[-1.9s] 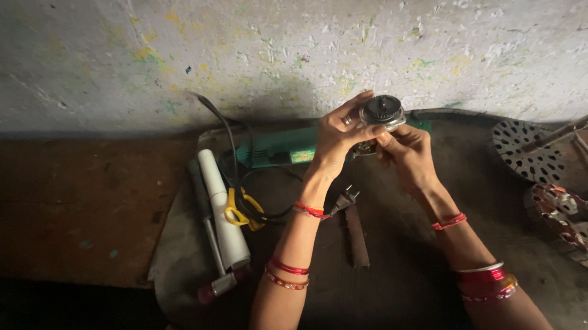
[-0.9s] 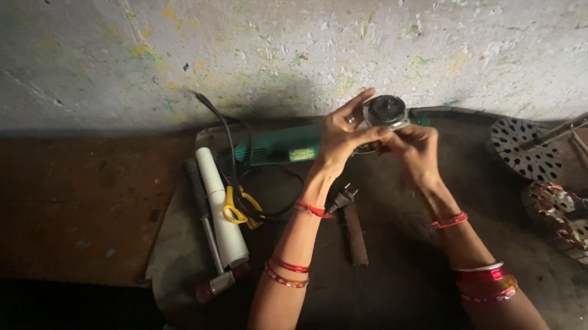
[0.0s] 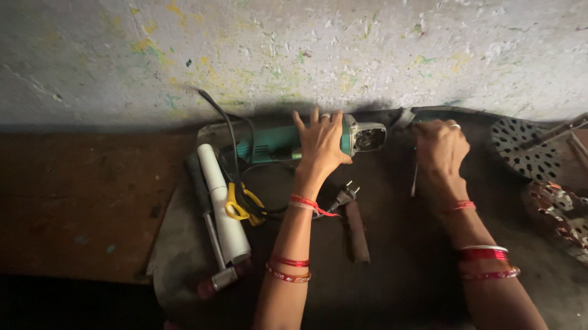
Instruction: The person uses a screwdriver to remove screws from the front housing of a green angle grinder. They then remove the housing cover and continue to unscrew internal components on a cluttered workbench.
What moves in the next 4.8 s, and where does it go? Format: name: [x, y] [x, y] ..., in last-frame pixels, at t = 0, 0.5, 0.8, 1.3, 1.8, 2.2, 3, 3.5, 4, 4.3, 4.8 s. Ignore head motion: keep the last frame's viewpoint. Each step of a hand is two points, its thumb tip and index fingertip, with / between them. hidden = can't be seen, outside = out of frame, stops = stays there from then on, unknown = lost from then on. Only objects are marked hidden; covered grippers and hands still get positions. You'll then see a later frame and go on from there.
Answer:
green angle grinder: [308, 142] [307, 142] [308, 141] [310, 145] [308, 147] [308, 134] [349, 125] [317, 128] [312, 129] stops
green-handled screwdriver: [417, 156] [419, 152] [425, 151] [429, 149] [422, 143] [420, 158] [439, 165] [452, 143] [415, 119] stops
left hand: [349, 162]/[338, 110] [357, 161]/[335, 103] [352, 161]/[342, 111] [341, 175]/[343, 119] [326, 165]/[339, 126] [322, 155]/[330, 106] [370, 144]/[374, 105] [327, 143]/[343, 110] [355, 155]/[352, 113] [351, 157]/[352, 114] [350, 157]/[352, 113]
right hand: [411, 127]/[416, 124] [419, 121]/[432, 114] [418, 131]/[434, 115] [451, 119]/[440, 110] [455, 121]/[447, 113] [438, 124]/[427, 120] [450, 118]/[434, 120] [506, 111]/[493, 107] [471, 109]/[460, 110] [468, 108]/[458, 110] [466, 108]/[453, 110]

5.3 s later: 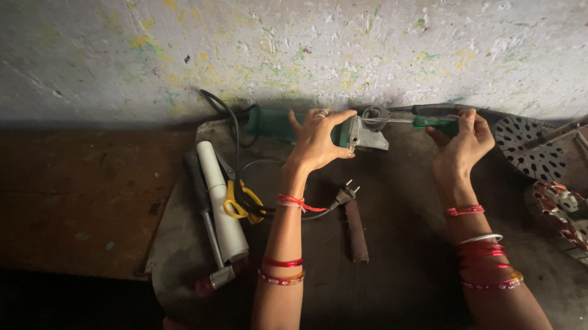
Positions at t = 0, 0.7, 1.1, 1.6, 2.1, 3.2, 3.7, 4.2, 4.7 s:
green angle grinder: [314, 128] [313, 128] [313, 128] [312, 128] [313, 129] [314, 129] [314, 130] [311, 141] [312, 145]
green-handled screwdriver: [418, 122] [416, 122] [417, 122] [416, 121] [416, 117] [416, 128] [415, 130] [409, 145] [407, 155]
left hand: [352, 157]/[354, 113] [352, 157]/[353, 112] [352, 157]/[353, 112] [351, 157]/[353, 112] [352, 156]/[353, 112] [353, 156]/[353, 113] [353, 156]/[353, 112] [349, 172]/[350, 124] [343, 182]/[349, 134]
right hand: [472, 109]/[461, 112] [470, 110]/[458, 112] [470, 110]/[458, 113] [466, 107]/[455, 112] [455, 110]/[455, 107] [436, 130]/[436, 124] [431, 128]/[430, 123] [420, 151]/[420, 141] [419, 161]/[416, 146]

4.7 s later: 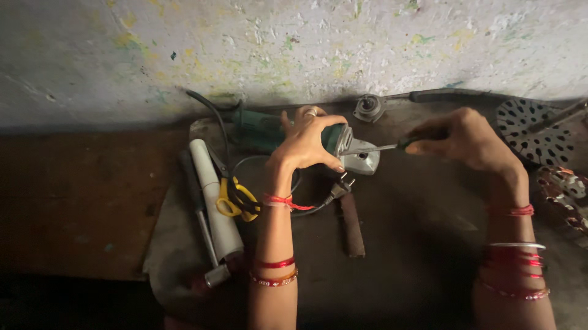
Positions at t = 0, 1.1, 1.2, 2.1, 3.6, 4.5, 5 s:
green angle grinder: [305, 138] [306, 125] [306, 125] hidden [305, 123] stops
green-handled screwdriver: [402, 144] [413, 122] stops
left hand: [338, 174]/[343, 124] [349, 139]/[348, 109] [349, 139]/[348, 110] unknown
right hand: [414, 150]/[411, 134] [420, 119]/[426, 118] [420, 120]/[425, 123] [418, 119]/[421, 125] [408, 130]/[417, 121] [399, 127]/[414, 124] [402, 127]/[404, 138]

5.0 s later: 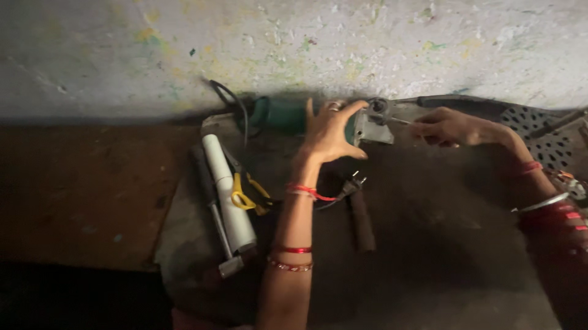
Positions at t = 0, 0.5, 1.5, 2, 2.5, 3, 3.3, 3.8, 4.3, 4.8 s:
right hand: [412, 129]/[413, 141] [426, 136]/[425, 133] [417, 139]/[416, 135] [425, 129]/[431, 151] [426, 136]/[440, 125] [422, 131]/[417, 149] [420, 131]/[415, 151] [419, 134]/[420, 117] [424, 132]/[419, 150] [425, 130]/[421, 138]

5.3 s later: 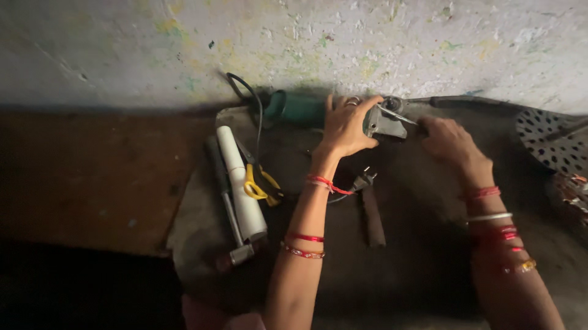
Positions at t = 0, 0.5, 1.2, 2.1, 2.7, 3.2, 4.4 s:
green-handled screwdriver: [424, 128] [414, 121] [430, 125] [438, 125] [440, 130] [435, 127] [436, 130]
right hand: [422, 137]/[419, 125] [412, 126]/[409, 123] [418, 122]/[409, 113] [410, 119]/[410, 113] [407, 121]/[413, 122] [408, 114]/[410, 123] [410, 117]/[411, 115]

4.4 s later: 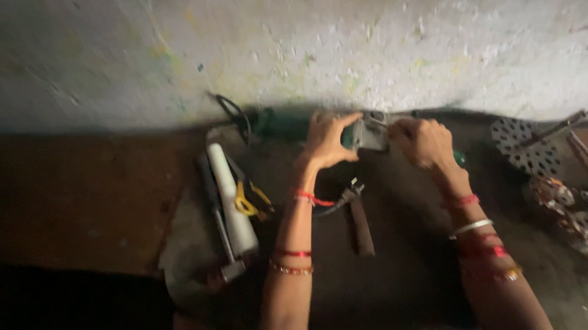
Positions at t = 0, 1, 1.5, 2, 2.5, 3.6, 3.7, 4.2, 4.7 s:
left hand: [357, 158]/[362, 114] [355, 158]/[362, 115] [357, 157]/[362, 115] [356, 158]/[361, 117] [359, 157]/[363, 115] [358, 159]/[362, 117] [357, 160]/[361, 117] [362, 136]/[365, 121] [370, 126]/[368, 125]
right hand: [390, 129]/[392, 126] [386, 130]/[392, 129] [384, 131]/[391, 129] [387, 130]/[392, 132] [384, 128]/[398, 146] [390, 133]/[395, 124] [390, 135]/[398, 127] [384, 134]/[396, 136] [378, 141]/[390, 133]

